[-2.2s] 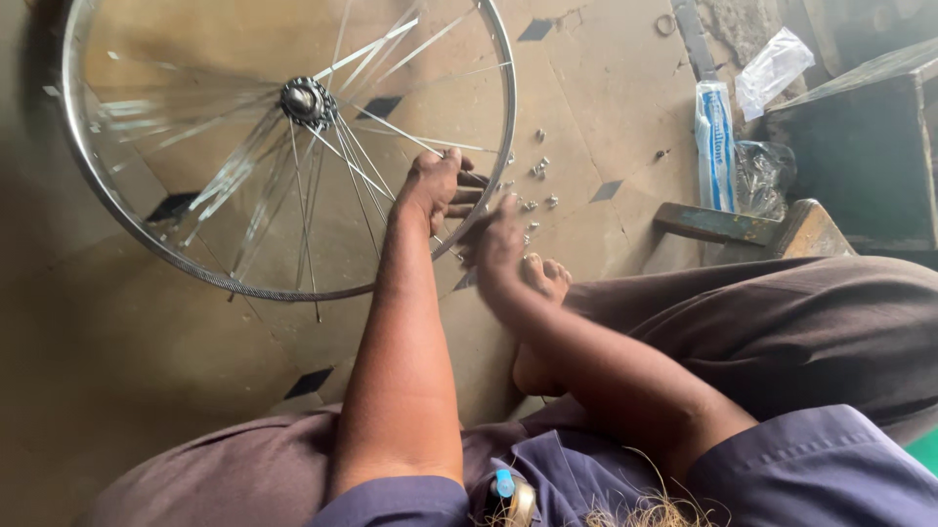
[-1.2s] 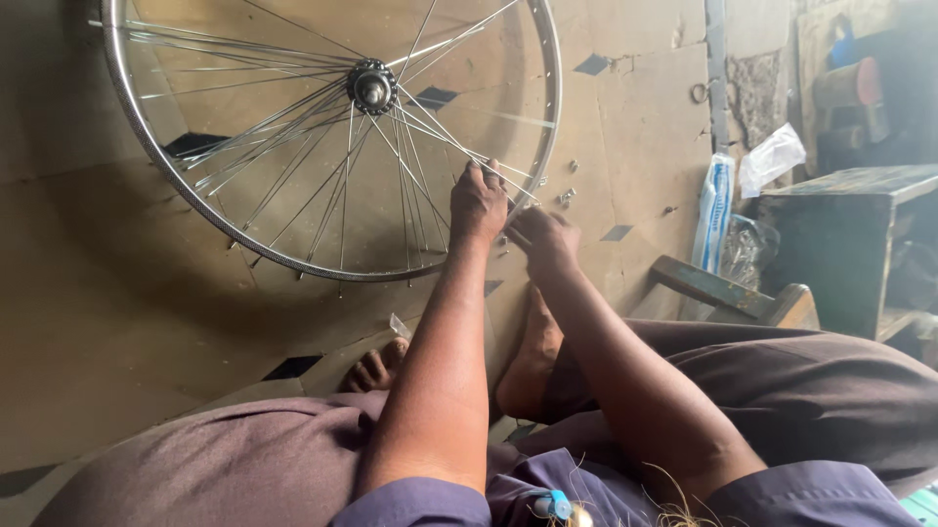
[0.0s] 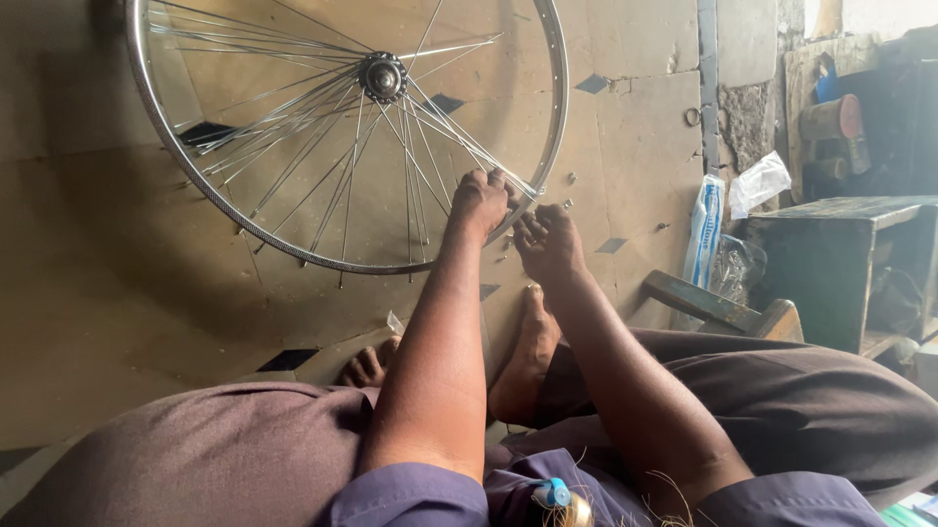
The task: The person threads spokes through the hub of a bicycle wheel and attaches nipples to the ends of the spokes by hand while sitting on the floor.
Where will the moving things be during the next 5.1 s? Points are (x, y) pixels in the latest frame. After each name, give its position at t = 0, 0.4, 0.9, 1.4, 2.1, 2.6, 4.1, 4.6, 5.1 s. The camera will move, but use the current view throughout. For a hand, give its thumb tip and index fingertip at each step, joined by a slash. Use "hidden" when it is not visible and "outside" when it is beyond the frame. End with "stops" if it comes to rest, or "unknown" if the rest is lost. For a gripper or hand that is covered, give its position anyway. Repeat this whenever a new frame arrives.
bicycle wheel with hub and spokes: (372, 76) (375, 77) (383, 75) (376, 74) (414, 69) (401, 74) (395, 79) (397, 86) (399, 87)
left hand: (498, 168)/(502, 187) (502, 169)/(510, 193) (515, 173)/(517, 195) (506, 184)/(486, 193) (532, 176)/(520, 198) (526, 183)/(503, 200) (536, 166)/(517, 145) (484, 142)/(484, 144) (479, 132)/(479, 139)
right hand: (547, 206)/(537, 208) (584, 168)/(584, 165) (541, 220)/(538, 217) (540, 215)/(531, 215) (553, 210)/(535, 211) (542, 216)/(532, 209) (556, 205)/(512, 224) (525, 254)/(506, 249) (522, 267)/(495, 257)

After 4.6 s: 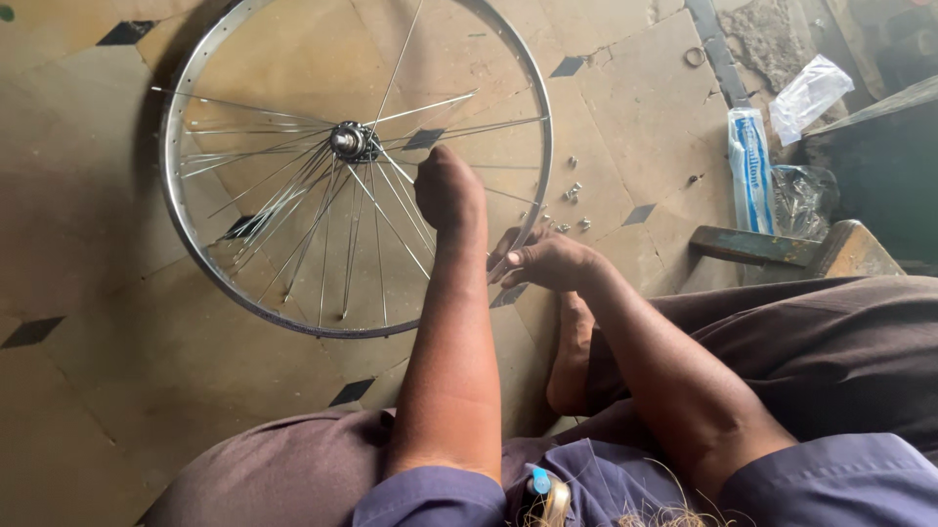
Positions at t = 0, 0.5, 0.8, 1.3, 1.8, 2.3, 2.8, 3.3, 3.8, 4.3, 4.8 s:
left hand: (450, 164)/(451, 167) (444, 157)/(448, 163) (522, 178)/(509, 188) (520, 189)/(514, 195) (525, 209)/(522, 208) (523, 212)/(521, 206) (526, 205)/(519, 197) (521, 203)/(510, 197) (521, 208)/(505, 202) (513, 201)/(503, 198) (503, 205)/(492, 199)
right hand: (512, 256)/(498, 256) (508, 270)/(487, 267) (506, 262)/(485, 251) (519, 220)/(534, 188) (531, 222)/(534, 222) (531, 226)/(530, 220) (526, 224)/(522, 215) (524, 225)/(522, 218) (533, 202)/(531, 203) (540, 186)/(531, 199) (531, 189)/(525, 201)

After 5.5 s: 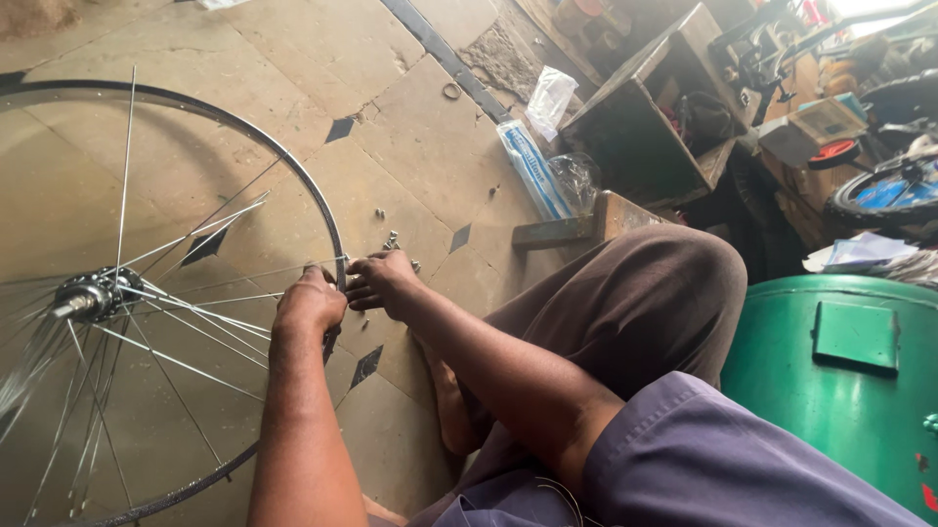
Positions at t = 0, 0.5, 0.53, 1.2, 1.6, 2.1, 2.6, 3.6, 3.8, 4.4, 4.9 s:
bicycle wheel with hub and spokes: (97, 296) (97, 288) (99, 287) (93, 292) (121, 305) (120, 299) (118, 302) (124, 310) stops
left hand: (332, 289)/(318, 277) (332, 288)/(320, 282) (332, 289)/(320, 282) (337, 285)/(326, 283) (255, 257)/(288, 270) (187, 258)/(171, 251) (292, 245)/(274, 225) (230, 246)/(238, 245) (230, 244)/(224, 252) (336, 250)/(345, 264) (334, 244)/(331, 247)
right hand: (350, 264)/(351, 271) (349, 281)/(348, 275) (349, 281)/(349, 275) (350, 273)/(343, 277) (346, 286)/(340, 294) (343, 339)/(340, 346) (349, 333)/(344, 337) (350, 334)/(344, 336) (348, 327)/(341, 331) (356, 325)/(337, 316) (381, 278)/(384, 270)

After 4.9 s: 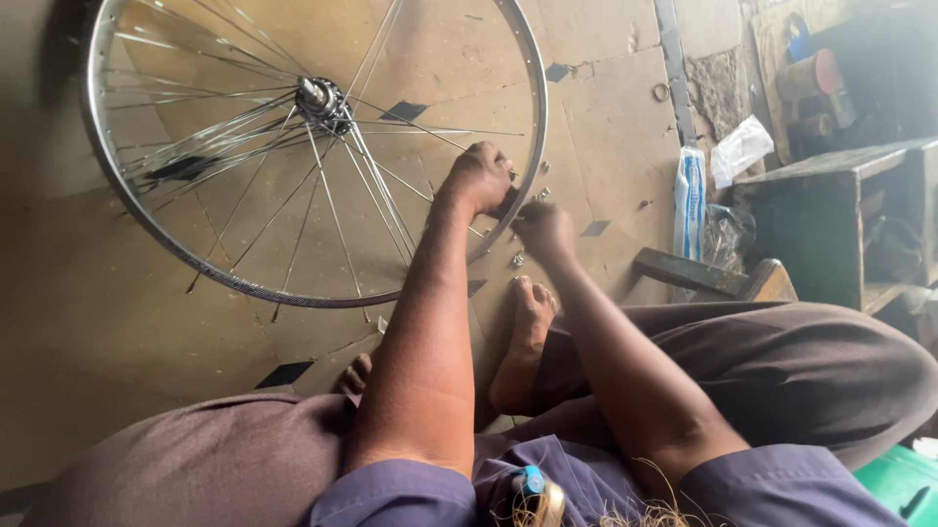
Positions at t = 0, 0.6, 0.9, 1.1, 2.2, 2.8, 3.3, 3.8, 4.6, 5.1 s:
bicycle wheel with hub and spokes: (321, 107) (323, 101) (321, 100) (319, 103) (325, 110) (325, 112) (317, 106) (304, 107) (317, 89) (338, 82)
left hand: (509, 164)/(501, 166) (508, 181)/(502, 182) (505, 185)/(500, 183) (503, 183)/(500, 182) (516, 193)/(492, 182) (502, 187)/(490, 184) (509, 191)/(495, 179) (495, 186)/(487, 177) (492, 190)/(490, 178) (505, 177)/(497, 170)
right hand: (514, 220)/(518, 216) (501, 218)/(498, 213) (499, 218)/(490, 206) (498, 219)/(492, 212) (511, 204)/(513, 194) (512, 203)/(523, 175) (516, 215)/(508, 194) (513, 190)/(505, 181) (535, 168)/(523, 173) (597, 55)/(600, 43)

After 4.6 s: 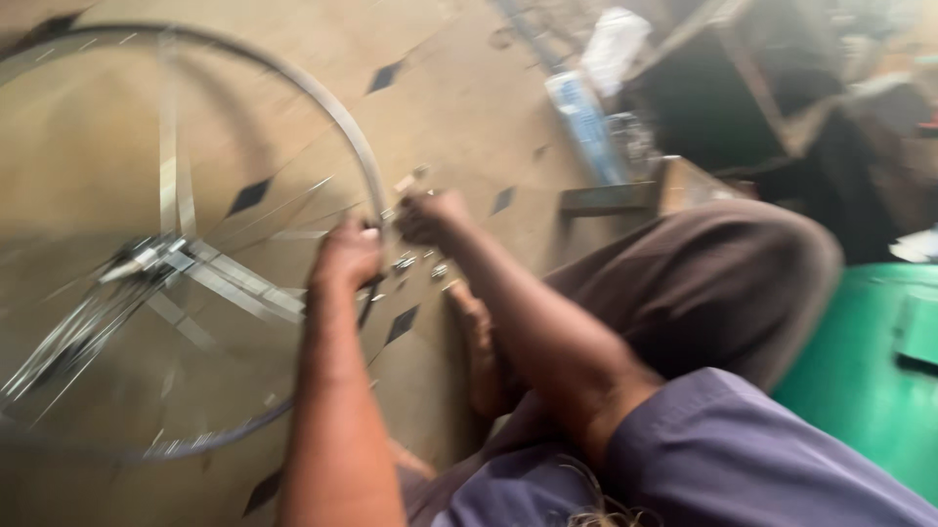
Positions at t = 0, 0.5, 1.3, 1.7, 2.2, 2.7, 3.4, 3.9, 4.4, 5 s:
bicycle wheel with hub and spokes: (150, 256) (156, 247) (182, 207) (168, 215) (154, 231) (161, 258) (142, 271) (142, 267) (139, 267) (147, 243)
left hand: (374, 241)/(369, 229) (371, 229)/(363, 225) (368, 253)/(356, 255) (367, 256)/(357, 255) (348, 213)/(320, 196) (368, 212)/(362, 209) (348, 213)/(353, 215) (346, 215)/(350, 217) (344, 218)/(348, 221) (353, 215)/(348, 223)
right hand: (406, 194)/(399, 204) (386, 76)/(385, 61) (413, 159)/(413, 159) (415, 162)/(414, 162) (384, 166)/(377, 177) (404, 207)/(400, 206) (376, 215)/(377, 210) (369, 215)/(367, 203) (355, 195)/(360, 206) (363, 198)/(369, 208)

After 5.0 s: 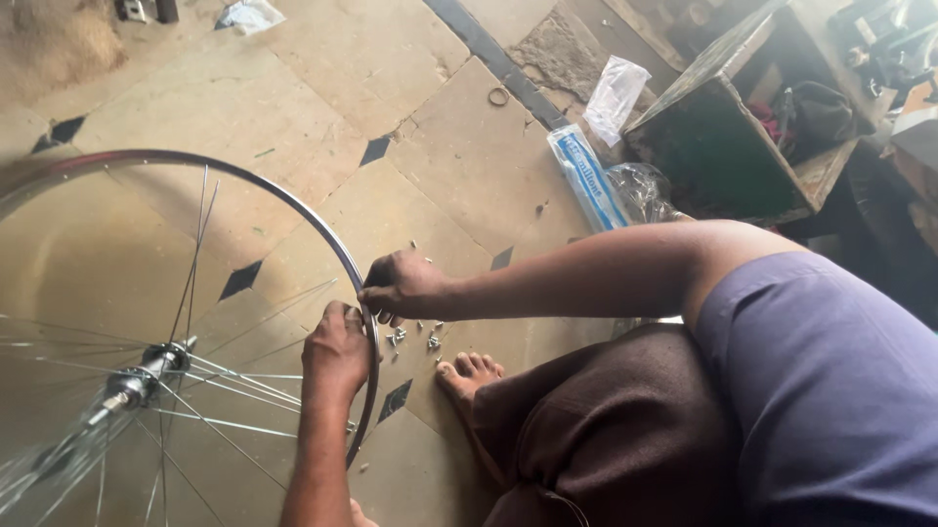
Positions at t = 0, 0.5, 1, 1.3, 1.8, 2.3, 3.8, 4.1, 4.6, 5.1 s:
bicycle wheel with hub and spokes: (150, 373) (148, 380) (139, 380) (121, 377) (136, 360) (116, 372) (165, 350) (151, 357) (174, 352) (169, 344)
left hand: (356, 309)/(352, 314) (351, 323)/(348, 330) (350, 323)/(348, 327) (338, 319)/(333, 319) (340, 314)/(340, 315) (340, 322)/(333, 316) (100, 353)/(106, 357) (65, 421)/(59, 413) (31, 415)/(55, 402) (69, 378)/(39, 401)
right hand: (364, 294)/(372, 300) (352, 302)/(365, 308) (348, 285)/(372, 301) (421, 308)/(404, 284) (424, 302)/(421, 297) (434, 311)/(438, 307) (352, 292)/(345, 290) (345, 283)/(338, 281) (358, 281)/(352, 280) (362, 287)/(358, 287)

